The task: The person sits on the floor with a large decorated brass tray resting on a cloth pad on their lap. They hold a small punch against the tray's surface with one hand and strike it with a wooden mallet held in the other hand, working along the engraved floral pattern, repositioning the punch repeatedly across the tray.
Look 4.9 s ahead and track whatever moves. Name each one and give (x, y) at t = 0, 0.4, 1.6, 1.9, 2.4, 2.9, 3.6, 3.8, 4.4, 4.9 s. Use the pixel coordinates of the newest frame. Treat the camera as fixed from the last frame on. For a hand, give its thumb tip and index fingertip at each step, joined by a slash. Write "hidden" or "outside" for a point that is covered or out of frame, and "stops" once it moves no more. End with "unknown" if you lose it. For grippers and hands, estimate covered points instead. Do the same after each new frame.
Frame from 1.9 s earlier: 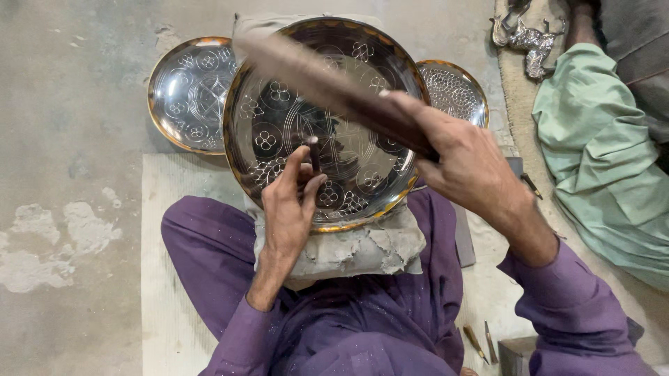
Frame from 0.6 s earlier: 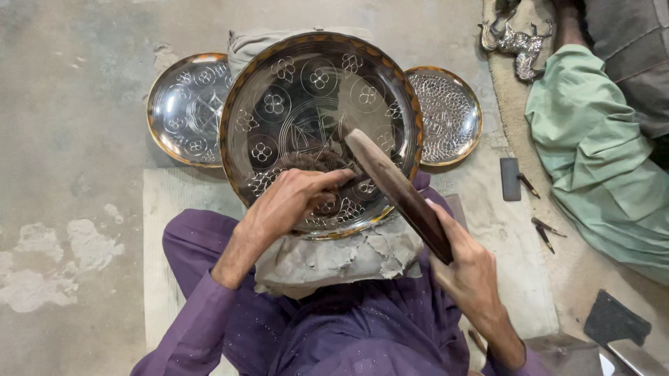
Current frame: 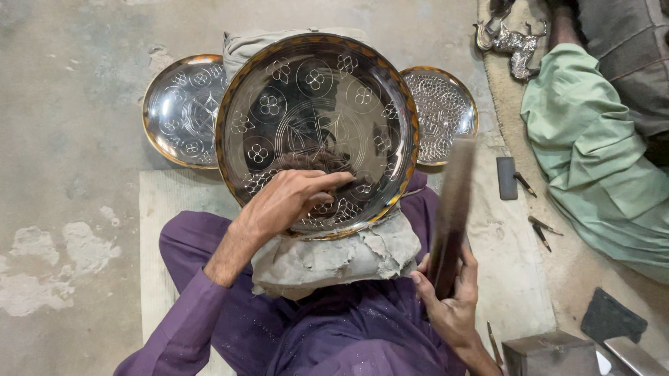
wooden mallet stick: (453, 221) (413, 251) (451, 178) (448, 158) (450, 152) (432, 123) (361, 131) (366, 146) (344, 139) (354, 146)
small metal punch: (345, 183) (346, 195) (345, 171) (344, 168) (346, 171) (336, 169) (298, 169) (297, 178) (294, 175) (319, 170)
left hand: (329, 200)/(351, 172) (329, 200)/(359, 186) (328, 190)/(342, 158) (326, 191)/(340, 156) (327, 192)/(340, 157) (321, 187)/(329, 153) (310, 187)/(294, 160) (308, 188)/(287, 166) (310, 188)/(287, 164) (319, 193)/(314, 159)
right hand: (415, 271)/(446, 237) (396, 297)/(422, 264) (438, 220)/(462, 177) (432, 215)/(453, 167) (439, 203)/(461, 156) (429, 186)/(443, 133) (399, 137)/(363, 100) (399, 146)/(342, 117) (394, 140)/(341, 110) (430, 177)/(393, 125)

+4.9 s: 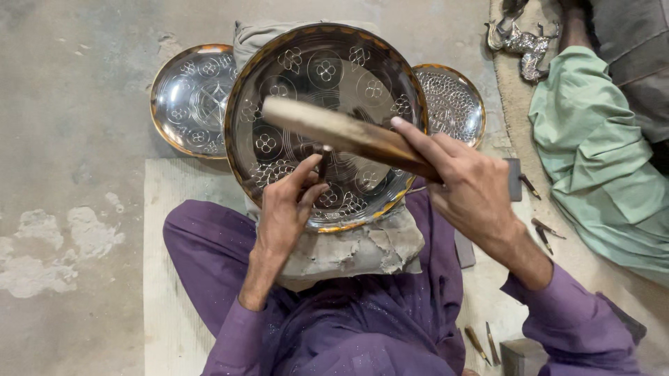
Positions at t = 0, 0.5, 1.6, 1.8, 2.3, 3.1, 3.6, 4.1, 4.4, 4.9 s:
wooden mallet stick: (361, 141) (435, 189) (439, 273) (408, 261) (433, 181) (401, 149) (409, 155) (402, 119) (444, 108) (471, 155)
small metal punch: (324, 164) (349, 178) (359, 211) (345, 177) (341, 166) (328, 163) (309, 164) (269, 182) (315, 167) (360, 188)
left hand: (324, 187)/(320, 153) (325, 197)/(351, 165) (324, 206)/(363, 197) (320, 191)/(348, 164) (328, 187)/(338, 152) (324, 186)/(321, 152) (313, 184)/(305, 154) (286, 203)/(268, 171) (321, 196)/(312, 159) (341, 203)/(366, 177)
right hand: (436, 175)/(401, 121) (424, 234)/(450, 193) (396, 295)/(419, 281) (393, 302)/(417, 270) (439, 227)/(458, 188) (437, 170)/(414, 128) (446, 166)/(412, 130) (404, 170)/(420, 152) (413, 162)/(432, 131) (429, 217)/(441, 201)

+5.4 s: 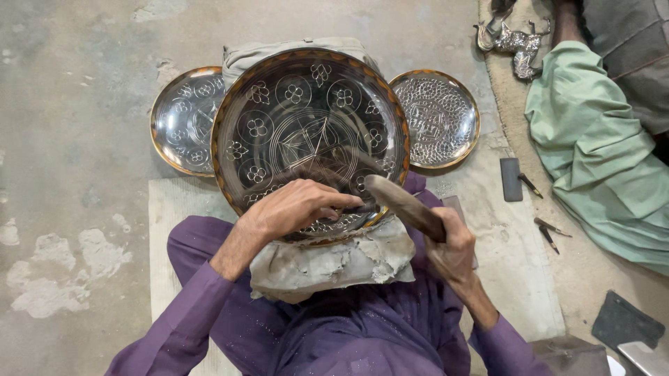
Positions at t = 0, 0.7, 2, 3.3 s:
wooden mallet stick: (409, 210) (426, 179) (378, 155) (423, 173)
small metal punch: (355, 207) (312, 185) (316, 185) (311, 182)
left hand: (334, 218)/(362, 199) (320, 203)/(312, 174) (324, 202)/(310, 176) (320, 201)/(307, 172)
right hand: (427, 225)/(433, 215) (429, 211)/(441, 191) (408, 159)/(371, 132) (439, 212)/(443, 178)

